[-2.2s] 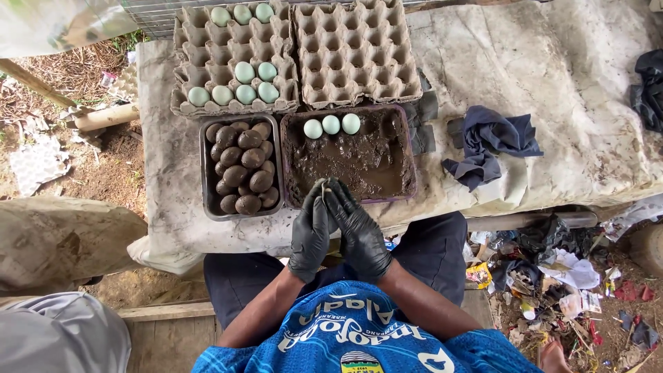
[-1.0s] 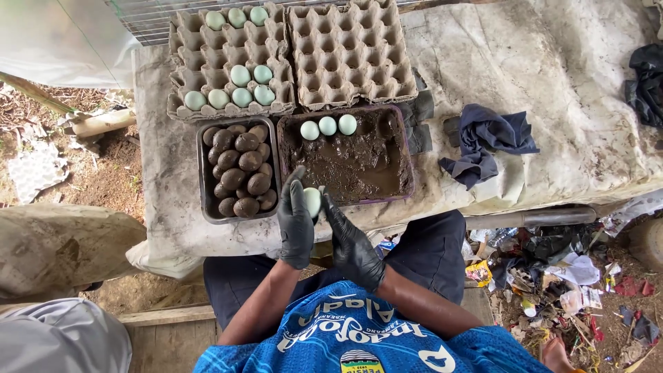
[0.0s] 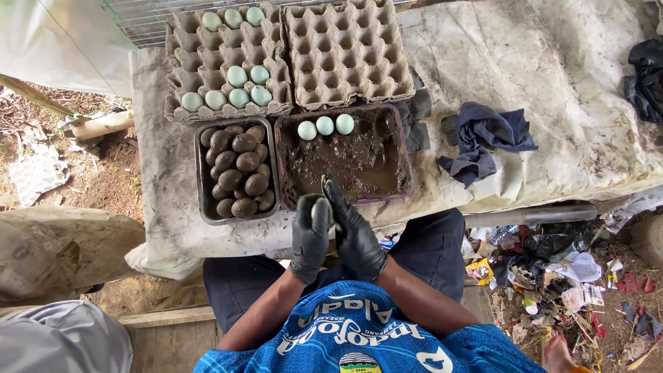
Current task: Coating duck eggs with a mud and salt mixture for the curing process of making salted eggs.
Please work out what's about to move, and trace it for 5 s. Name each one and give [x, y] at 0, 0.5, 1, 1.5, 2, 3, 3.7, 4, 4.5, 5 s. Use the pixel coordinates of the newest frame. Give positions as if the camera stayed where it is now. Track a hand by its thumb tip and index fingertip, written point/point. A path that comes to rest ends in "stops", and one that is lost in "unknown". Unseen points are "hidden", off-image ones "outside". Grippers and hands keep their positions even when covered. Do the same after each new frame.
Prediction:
pale blue-green duck egg: [325, 216] [319, 209] [317, 205] hidden hidden [333, 207] [324, 209] [325, 210] [313, 199] [329, 207]
left hand: [326, 201]/[329, 202] [312, 191]/[317, 193] [321, 191]/[317, 190] [324, 195]/[323, 195] [313, 189]/[316, 191] [329, 191]/[330, 192] [319, 190]/[326, 191] [314, 193]/[321, 197] [294, 187]/[308, 188] [308, 188]/[316, 191]
right hand: [334, 221]/[326, 186] [341, 230]/[321, 195] [343, 223]/[321, 191] [345, 220]/[320, 189] [338, 223]/[316, 197] [337, 205]/[329, 179] [333, 220]/[323, 194] [329, 215]/[321, 188] [321, 225]/[315, 194] [331, 205]/[327, 177]

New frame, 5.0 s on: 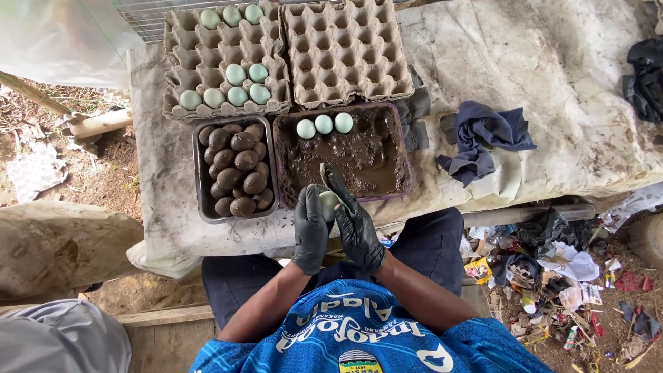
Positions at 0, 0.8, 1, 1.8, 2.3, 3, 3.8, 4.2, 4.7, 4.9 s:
pale blue-green duck egg: [327, 205] [315, 198] [316, 197] [319, 197] [324, 189] [328, 202] [325, 206] stops
small gray sandpaper piece: [324, 177] [317, 183] [321, 173] [322, 176] [331, 171] [324, 172] [320, 177] [318, 180] [321, 179] [311, 191]
left hand: [307, 186]/[315, 189] [303, 181]/[309, 179] [315, 187]/[322, 189] [299, 187]/[311, 178] [328, 188]/[320, 181] [334, 191]/[333, 186] [308, 184]/[315, 180] [302, 182]/[313, 181] [315, 177]/[329, 187] [301, 176]/[311, 191]
right hand: [330, 203]/[326, 175] [325, 216]/[312, 186] [325, 208]/[314, 178] [322, 215]/[320, 186] [334, 210]/[328, 182] [334, 199]/[327, 172] [326, 210]/[327, 170] [320, 218]/[306, 191] [330, 213]/[324, 192] [320, 223]/[307, 198]

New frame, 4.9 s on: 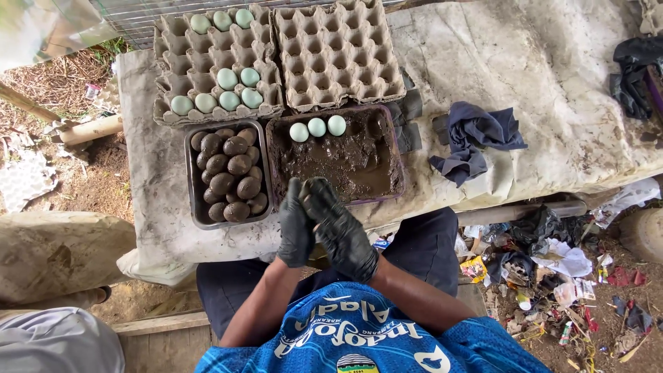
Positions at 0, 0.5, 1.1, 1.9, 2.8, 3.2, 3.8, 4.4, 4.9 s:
pale blue-green duck egg: [317, 207] [312, 210] [309, 205] [306, 200] [317, 213] [299, 206] [300, 209] [300, 211] [319, 221]
small gray sandpaper piece: [306, 193] [310, 187] [305, 193] [311, 190] [307, 185] [336, 190] [309, 203] [305, 205] [312, 193]
left hand: [296, 178]/[306, 193] [302, 188]/[314, 205] [293, 187]/[305, 189] [287, 181]/[306, 186] [300, 191]/[300, 173] [284, 186]/[294, 189] [304, 187]/[309, 203] [286, 195]/[297, 201] [308, 212]/[313, 208]
right hand: [315, 225]/[301, 200] [319, 215]/[310, 188] [310, 228]/[299, 201] [322, 225]/[316, 194] [317, 209]/[306, 183] [351, 196]/[337, 181] [311, 231]/[303, 205] [311, 242]/[299, 210] [325, 225]/[314, 194]

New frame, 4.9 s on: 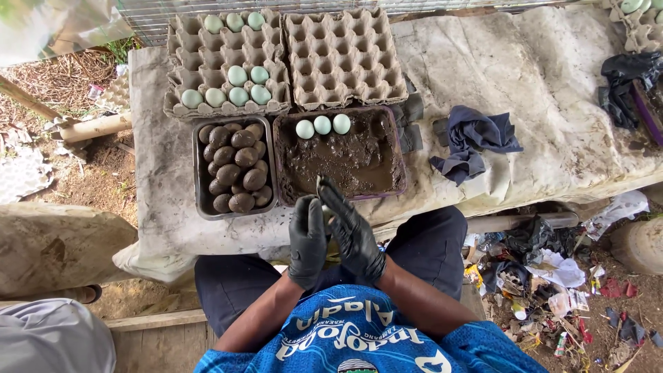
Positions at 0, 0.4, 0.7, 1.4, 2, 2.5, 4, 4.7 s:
pale blue-green duck egg: [325, 212] [328, 213] [325, 213] [317, 212] [316, 210] [316, 208] [314, 190] [313, 190]
left hand: [314, 203]/[319, 200] [321, 200]/[330, 211] [298, 197]/[310, 200] [307, 200]/[316, 201] [299, 191]/[315, 196] [302, 193]/[313, 197] [314, 186]/[296, 175] [298, 176]/[308, 174]
right hand: [330, 217]/[320, 186] [324, 207]/[317, 176] [324, 221]/[315, 198] [325, 221]/[313, 194] [318, 222]/[307, 191] [331, 221]/[325, 200] [324, 212]/[317, 184] [336, 221]/[310, 200]

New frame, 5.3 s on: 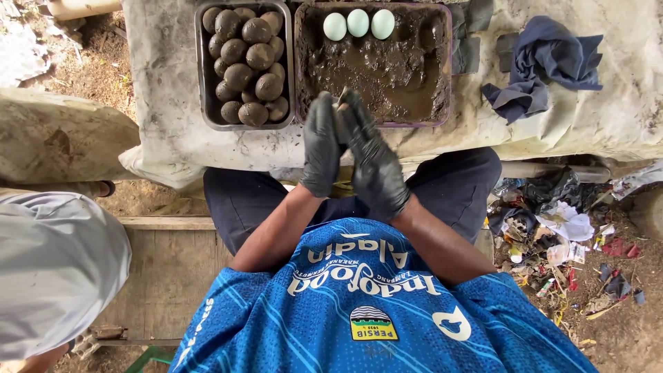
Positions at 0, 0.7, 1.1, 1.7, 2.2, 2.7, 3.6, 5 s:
pale blue-green duck egg: [335, 112] [332, 117] [334, 111] [339, 124] [336, 130] [328, 107] [332, 115] [328, 110]
small gray sandpaper piece: [341, 103] [345, 108] [338, 107] [354, 95] [343, 103] [357, 102] [346, 90] [359, 82]
left hand: [326, 97]/[338, 104] [309, 88]/[339, 94] [317, 90]/[336, 95] [320, 97]/[344, 101] [330, 109]/[340, 110] [309, 85]/[332, 93] [306, 88]/[333, 85] [304, 85]/[328, 84]
right hand: [357, 143]/[335, 108] [361, 144]/[338, 111] [358, 150]/[328, 116] [367, 142]/[352, 103] [358, 144]/[339, 109] [370, 142]/[354, 104] [351, 136]/[342, 100] [358, 126]/[344, 87]

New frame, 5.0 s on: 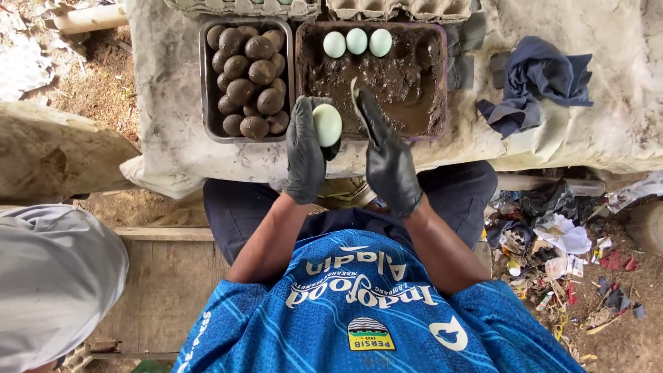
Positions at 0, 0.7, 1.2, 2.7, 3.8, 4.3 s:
pale blue-green duck egg: [326, 124] [322, 123] [337, 144] [319, 120] [320, 120] [330, 133]
small gray sandpaper piece: [356, 97] [337, 109] [342, 105] [320, 116] [326, 120] [336, 96]
left hand: [303, 101]/[326, 100] [303, 100]/[324, 97] [321, 113]/[333, 95] [297, 97]/[327, 102] [301, 99]/[325, 104] [312, 109]/[327, 108]
right hand: [356, 139]/[342, 103] [352, 161]/[331, 124] [348, 142]/[336, 102] [355, 145]/[326, 108] [347, 148]/[326, 103] [361, 135]/[335, 94]

